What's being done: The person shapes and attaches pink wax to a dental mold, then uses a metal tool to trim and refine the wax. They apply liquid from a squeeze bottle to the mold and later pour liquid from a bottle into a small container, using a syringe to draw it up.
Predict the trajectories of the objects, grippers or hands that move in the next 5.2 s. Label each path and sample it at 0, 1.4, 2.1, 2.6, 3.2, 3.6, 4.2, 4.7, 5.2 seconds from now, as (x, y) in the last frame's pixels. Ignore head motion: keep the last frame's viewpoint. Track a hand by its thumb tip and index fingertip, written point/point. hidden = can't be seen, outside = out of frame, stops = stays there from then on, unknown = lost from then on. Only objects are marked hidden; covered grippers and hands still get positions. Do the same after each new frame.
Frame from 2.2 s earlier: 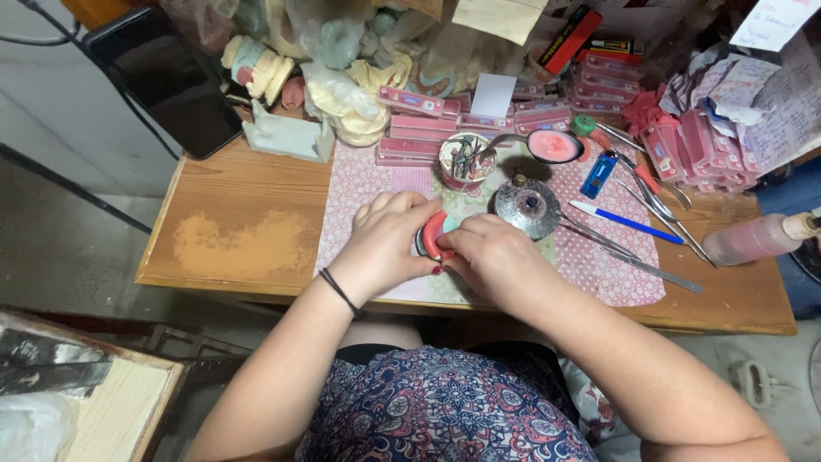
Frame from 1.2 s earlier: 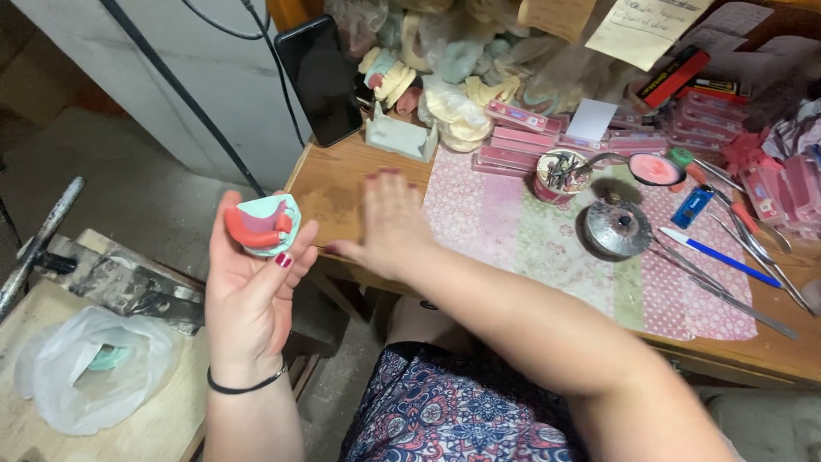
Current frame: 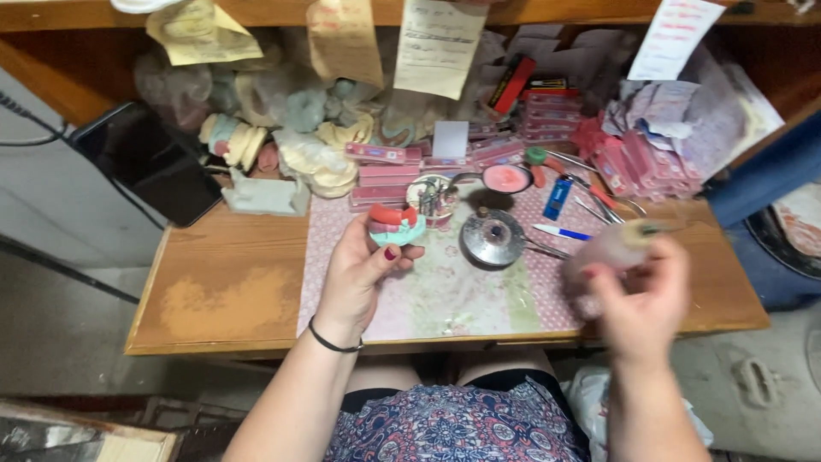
teal dental mold with pink wax: (396, 226) (396, 235) (385, 232) (386, 230) stops
squeeze bottle of pink liquid: (608, 261) (448, 274) (442, 267) (434, 270) (430, 271) (429, 273) (435, 266) (436, 263) (414, 266)
left hand: (397, 247)/(392, 213) (388, 267)/(400, 210) (414, 264)/(361, 217) (413, 253)/(356, 221) (408, 250)/(351, 222) (408, 253)/(352, 216) (408, 257)/(358, 219) (406, 255)/(352, 219) (401, 249)/(349, 225)
right hand: (593, 268)/(641, 241) (438, 295)/(470, 257) (426, 291)/(460, 242) (423, 290)/(454, 249) (421, 287)/(445, 252) (421, 289)/(446, 249) (428, 281)/(451, 244) (425, 278)/(451, 239) (408, 284)/(424, 246)

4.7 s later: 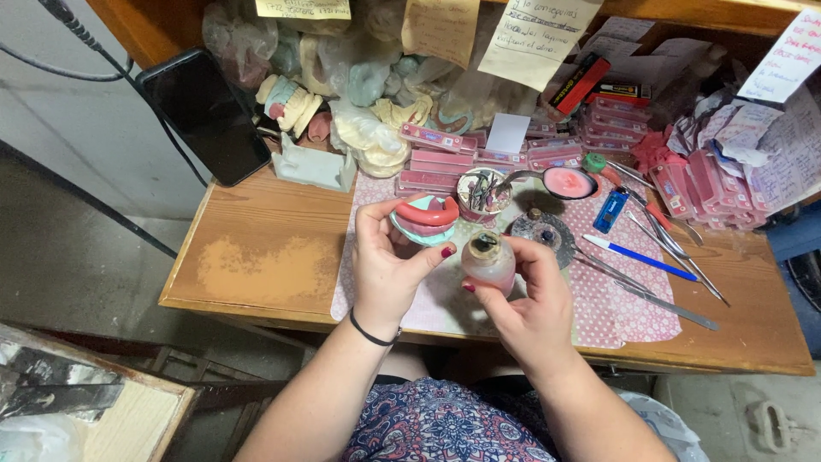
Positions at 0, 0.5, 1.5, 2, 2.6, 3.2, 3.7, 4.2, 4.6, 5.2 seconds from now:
teal dental mold with pink wax: (425, 219) (430, 219) (421, 218) (398, 216) (387, 207) (387, 207) (379, 212) (212, 256) (100, 317) (205, 224)
squeeze bottle of pink liquid: (489, 263) (467, 263) (483, 257) (614, 280) (770, 273) (761, 268) (761, 268) hidden hidden hidden
left hand: (454, 250)/(401, 205) (449, 243)/(399, 211) (447, 249)/(396, 206) (416, 236)/(377, 189) (392, 224)/(361, 180) (391, 226)/(371, 176) (377, 237)/(363, 188) (197, 279)/(193, 233) (69, 347)/(64, 294) (207, 252)/(207, 192)
right hand: (471, 277)/(505, 240) (453, 281)/(478, 244) (468, 274)/(497, 238) (589, 293)/(638, 264) (752, 282)/(781, 259) (672, 324)/(695, 315) (751, 378)/(782, 381) (428, 338)/(420, 281) (231, 297)/(276, 218) (292, 230)/(277, 227)

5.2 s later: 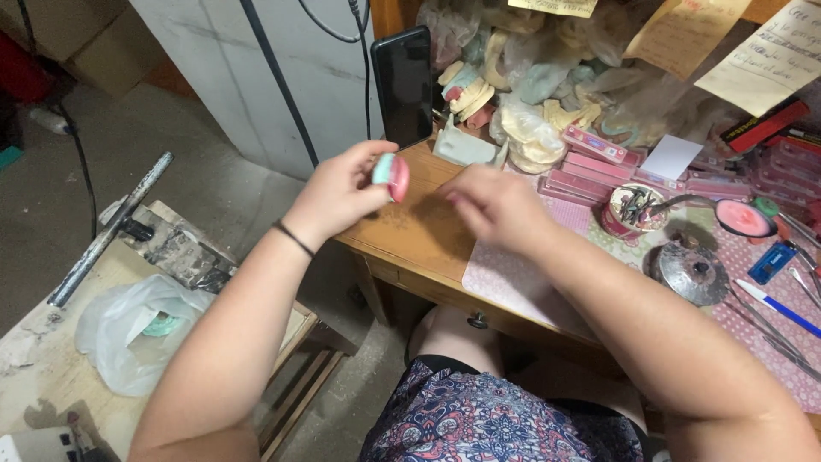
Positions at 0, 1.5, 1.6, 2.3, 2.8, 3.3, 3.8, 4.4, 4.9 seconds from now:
teal dental mold with pink wax: (390, 177) (421, 193) stops
left hand: (386, 201)/(398, 151) (389, 204)/(413, 201) (390, 204)/(413, 203) (389, 205)/(414, 204) (394, 211)/(421, 201) stops
right hand: (454, 200)/(442, 195) (462, 205)/(431, 199) (461, 206)/(432, 202) (463, 204)/(432, 206) (474, 198)/(434, 184) (468, 200)/(435, 194) (464, 205)/(436, 196) (473, 210)/(435, 195) (467, 215)/(440, 200)

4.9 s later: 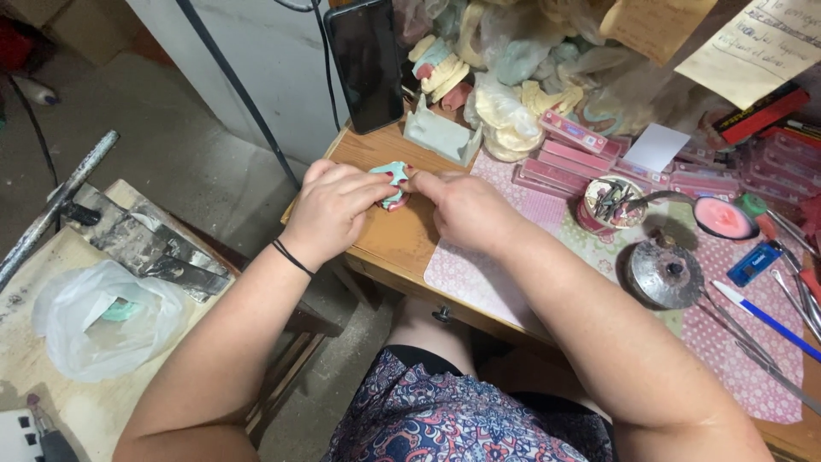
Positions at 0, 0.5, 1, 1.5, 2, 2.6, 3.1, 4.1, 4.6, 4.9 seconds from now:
teal dental mold with pink wax: (391, 185) (393, 183) (413, 186) stops
round metal alcohol burner: (665, 273) (665, 273) (665, 273) (665, 273) (665, 273) (665, 273) (665, 273) (663, 275) (689, 268) (689, 264)
blue-handled scalpel: (767, 320) (767, 320) (767, 320) (734, 302) (786, 224) (818, 248) stops
blue lighter: (753, 263) (753, 263) (753, 263) (753, 263) (753, 263) (753, 263) (751, 270) (789, 260) stops
left hand: (363, 196)/(391, 191) (368, 192)/(397, 188) (474, 223)/(501, 221) (624, 240)/(693, 184) (607, 233)/(663, 182) (614, 224)/(661, 182) (617, 231)/(664, 184) (612, 229)/(662, 180) (618, 220)/(658, 175) (653, 255)/(677, 234)
right hand: (439, 207)/(410, 189) (434, 216)/(410, 197) (633, 344)/(621, 318) (765, 327)/(765, 315) (802, 242)/(805, 244) (801, 283)/(806, 270) (781, 276)/(767, 261) (645, 331)/(702, 256) (666, 301)/(720, 245) (780, 288)/(785, 261)

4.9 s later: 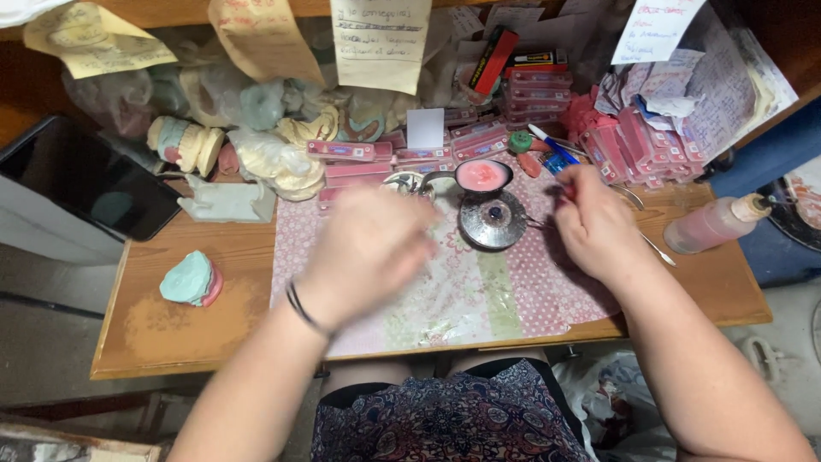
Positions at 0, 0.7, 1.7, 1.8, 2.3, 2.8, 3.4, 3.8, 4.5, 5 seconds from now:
long metal wax spatula: (534, 223) (534, 223) (534, 223) (534, 223) (534, 223) (534, 223) hidden hidden hidden (553, 243)
left hand: (431, 241)/(438, 215) (407, 291)/(340, 246) (367, 376)/(358, 338) (356, 375)/(354, 344) (354, 360)/(352, 339) (351, 293)/(351, 282) (427, 230)/(425, 134) (426, 224)/(421, 128) (422, 221)/(417, 129) (452, 267)/(442, 255)
right hand: (563, 204)/(560, 178) (556, 285)/(529, 269) (524, 353)/(552, 296) (568, 349)/(607, 299) (730, 328)/(737, 320) (558, 234)/(596, 237) (488, 259)/(530, 189) (488, 266)/(519, 202) (486, 269)/(515, 207) (546, 249)/(549, 236)

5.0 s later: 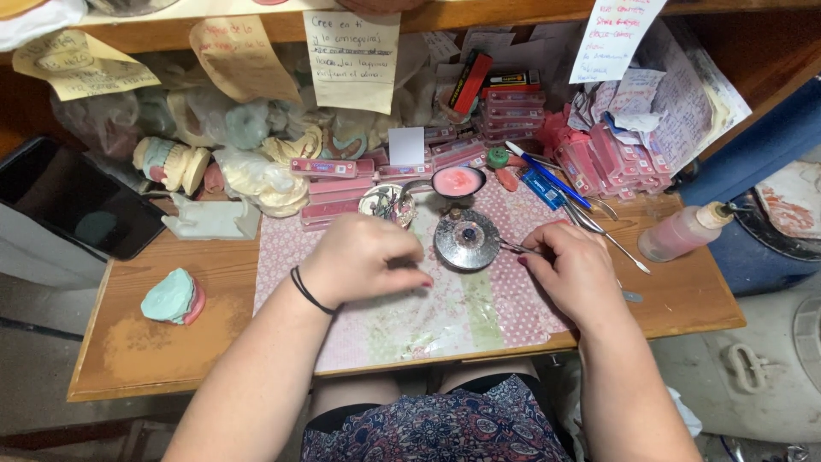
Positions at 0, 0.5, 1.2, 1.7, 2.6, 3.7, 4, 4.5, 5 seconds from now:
long metal wax spatula: (520, 249) (529, 238) (540, 232) (540, 232) (540, 232) (540, 232) (540, 232) (540, 232) hidden
left hand: (430, 278)/(420, 266) (432, 299)/(436, 277) (431, 303)/(439, 261) (428, 292)/(435, 255) (423, 283)/(434, 249) stops
right hand: (524, 260)/(527, 246) (544, 248)/(536, 240) (486, 292)/(509, 257) (492, 282)/(506, 277) (488, 268)/(502, 250) (491, 275)/(490, 236) (492, 258)/(490, 242) (489, 264)/(480, 249) (510, 235)/(509, 223)

